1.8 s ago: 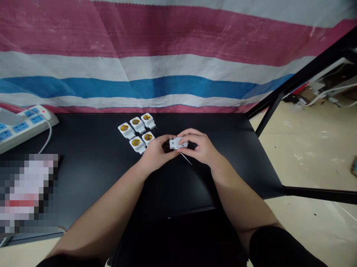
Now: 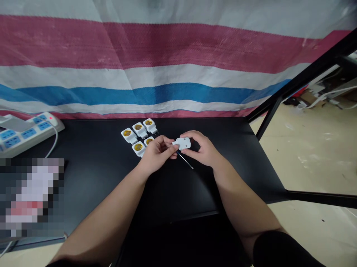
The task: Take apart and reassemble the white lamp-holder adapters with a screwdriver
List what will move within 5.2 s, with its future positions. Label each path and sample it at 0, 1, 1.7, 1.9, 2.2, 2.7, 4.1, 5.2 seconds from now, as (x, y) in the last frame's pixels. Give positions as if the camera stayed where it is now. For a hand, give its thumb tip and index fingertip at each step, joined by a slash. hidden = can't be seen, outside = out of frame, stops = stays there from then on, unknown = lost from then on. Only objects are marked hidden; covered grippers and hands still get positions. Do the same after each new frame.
white lamp-holder adapter: (183, 144) (204, 123) (207, 123) stops
white lamp-holder adapter: (149, 142) (151, 143) (152, 139) (154, 134) (157, 138) (176, 154) (178, 159) (178, 159)
small screwdriver: (184, 159) (184, 159) (184, 159) (175, 151) (175, 153) (194, 136) (197, 148) (193, 144)
left hand: (181, 146)/(173, 144) (153, 137)/(152, 135) (156, 142)/(154, 133) (153, 137)/(151, 125) (161, 148)/(159, 131) (169, 160)/(178, 148) (172, 163)/(186, 153) (170, 163)/(186, 154)
right hand: (181, 151)/(179, 138) (203, 129)/(202, 123) (198, 135)/(196, 136) (177, 152)/(177, 150) (178, 154)/(174, 151) (193, 137)/(200, 124) (187, 142)/(193, 143) (196, 132)/(187, 135)

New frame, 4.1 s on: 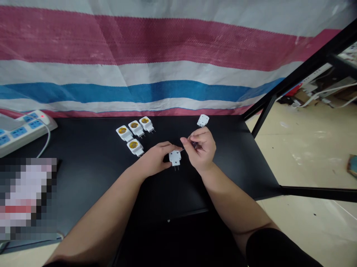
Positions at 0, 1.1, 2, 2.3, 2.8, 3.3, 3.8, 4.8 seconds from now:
white lamp-holder adapter: (175, 157) (175, 157) (176, 158) (176, 158) (176, 158) (176, 158) (175, 157) (167, 149)
small screwdriver: (191, 145) (187, 140) (183, 143) (183, 144) (184, 145) (185, 143) (186, 144) (182, 142)
left hand: (169, 162)/(183, 151) (167, 161)/(183, 152) (170, 162)/(185, 155) (169, 162)/(184, 154) (170, 162)/(182, 156) (171, 158)/(180, 158) (175, 164)/(182, 157) (167, 153)/(174, 144)
right hand: (183, 139)/(189, 141) (191, 129)/(183, 133) (189, 133)/(183, 141) (185, 142)/(187, 142) (186, 140)/(185, 140) (187, 138)/(185, 140) (187, 137)/(184, 142) (178, 143)/(177, 141)

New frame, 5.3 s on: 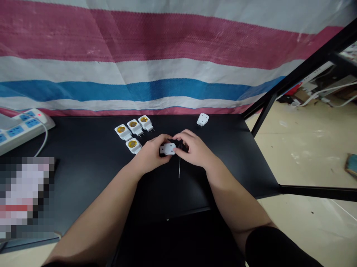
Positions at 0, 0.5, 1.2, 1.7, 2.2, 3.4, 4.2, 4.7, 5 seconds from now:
white lamp-holder adapter: (168, 149) (170, 150) (171, 150) (169, 150) (166, 144) (172, 152) (175, 157) stops
small screwdriver: (180, 159) (180, 159) (180, 159) (180, 159) (180, 158) (185, 136) (183, 141) (186, 143) (186, 143)
left hand: (169, 155)/(173, 140) (168, 157)/(173, 143) (169, 156)/(173, 144) (167, 156)/(172, 144) (166, 151)/(170, 139) (175, 159)/(176, 150) (178, 165)/(177, 157) (179, 165)/(179, 155) (179, 165)/(180, 155)
right hand: (175, 150)/(172, 142) (171, 158)/(169, 150) (172, 158)/(169, 150) (170, 157)/(168, 149) (177, 152)/(177, 146) (181, 138)/(183, 135) (181, 141)/(177, 143) (189, 134)/(182, 145) (191, 135)/(188, 140)

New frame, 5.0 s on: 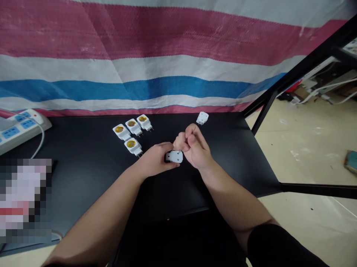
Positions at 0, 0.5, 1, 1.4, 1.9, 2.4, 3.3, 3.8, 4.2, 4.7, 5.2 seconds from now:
small screwdriver: (185, 144) (180, 147) (179, 150) (180, 146) (183, 141) hidden hidden (171, 150) (172, 150) (173, 150) (176, 149)
right hand: (191, 134)/(187, 139) (183, 143)/(180, 145) (177, 143)/(175, 157) (178, 137)/(174, 149) (191, 131)/(183, 138) (171, 151)/(177, 146) (169, 147)/(167, 149) (174, 149)/(172, 148) (179, 141)/(175, 145) (177, 141)/(174, 146) (180, 139)/(177, 144)

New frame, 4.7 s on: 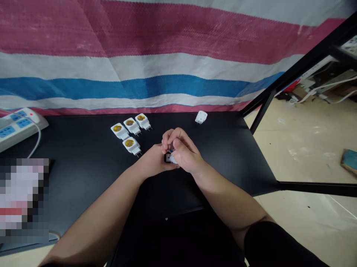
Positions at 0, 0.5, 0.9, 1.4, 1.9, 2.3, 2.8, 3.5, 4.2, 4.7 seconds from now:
white lamp-holder adapter: (172, 158) (173, 158) (175, 156) (164, 142) (161, 136) (170, 143) (170, 147) (168, 144) stops
small screwdriver: (171, 148) (174, 147) (187, 138) (186, 147) (163, 159) (160, 164) stops
left hand: (178, 165)/(177, 157) (178, 165)/(175, 159) (178, 165)/(177, 156) (168, 146)/(167, 137) (170, 142)/(162, 129) (175, 151)/(170, 138) (175, 155)/(172, 144) (174, 151)/(172, 140) (171, 151)/(171, 141) (169, 150)/(170, 140)
right hand: (175, 140)/(172, 144) (178, 137)/(176, 142) (194, 118)/(184, 136) (180, 132)/(175, 131) (169, 149)/(170, 148) (172, 151)/(168, 138) (175, 155)/(171, 145) (175, 152)/(171, 142) stops

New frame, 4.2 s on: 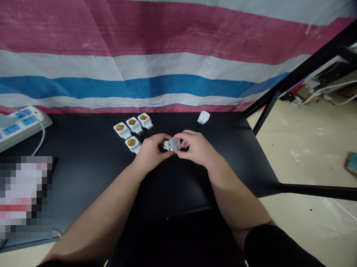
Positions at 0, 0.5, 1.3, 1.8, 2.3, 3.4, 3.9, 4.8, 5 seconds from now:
white lamp-holder adapter: (170, 145) (169, 145) (167, 144) (166, 139) (168, 138) (172, 143) (170, 139) (167, 135) (167, 136)
white adapter back cover: (175, 144) (175, 143) (175, 144) (196, 134) hidden hidden hidden (177, 149) (177, 149)
left hand: (173, 152)/(173, 141) (171, 151)/(172, 140) (170, 149)/(170, 139) (173, 147)/(167, 136) (172, 143)/(169, 136) (174, 150)/(172, 136) (173, 147)/(169, 133) (170, 142)/(165, 129) (170, 142)/(165, 129)
right hand: (178, 152)/(172, 143) (179, 150)/(172, 142) (178, 151)/(172, 143) (198, 141)/(197, 136) (179, 142)/(174, 135) (179, 147)/(180, 144) (181, 141)/(186, 138) (181, 147)/(183, 143) (187, 142)/(184, 142)

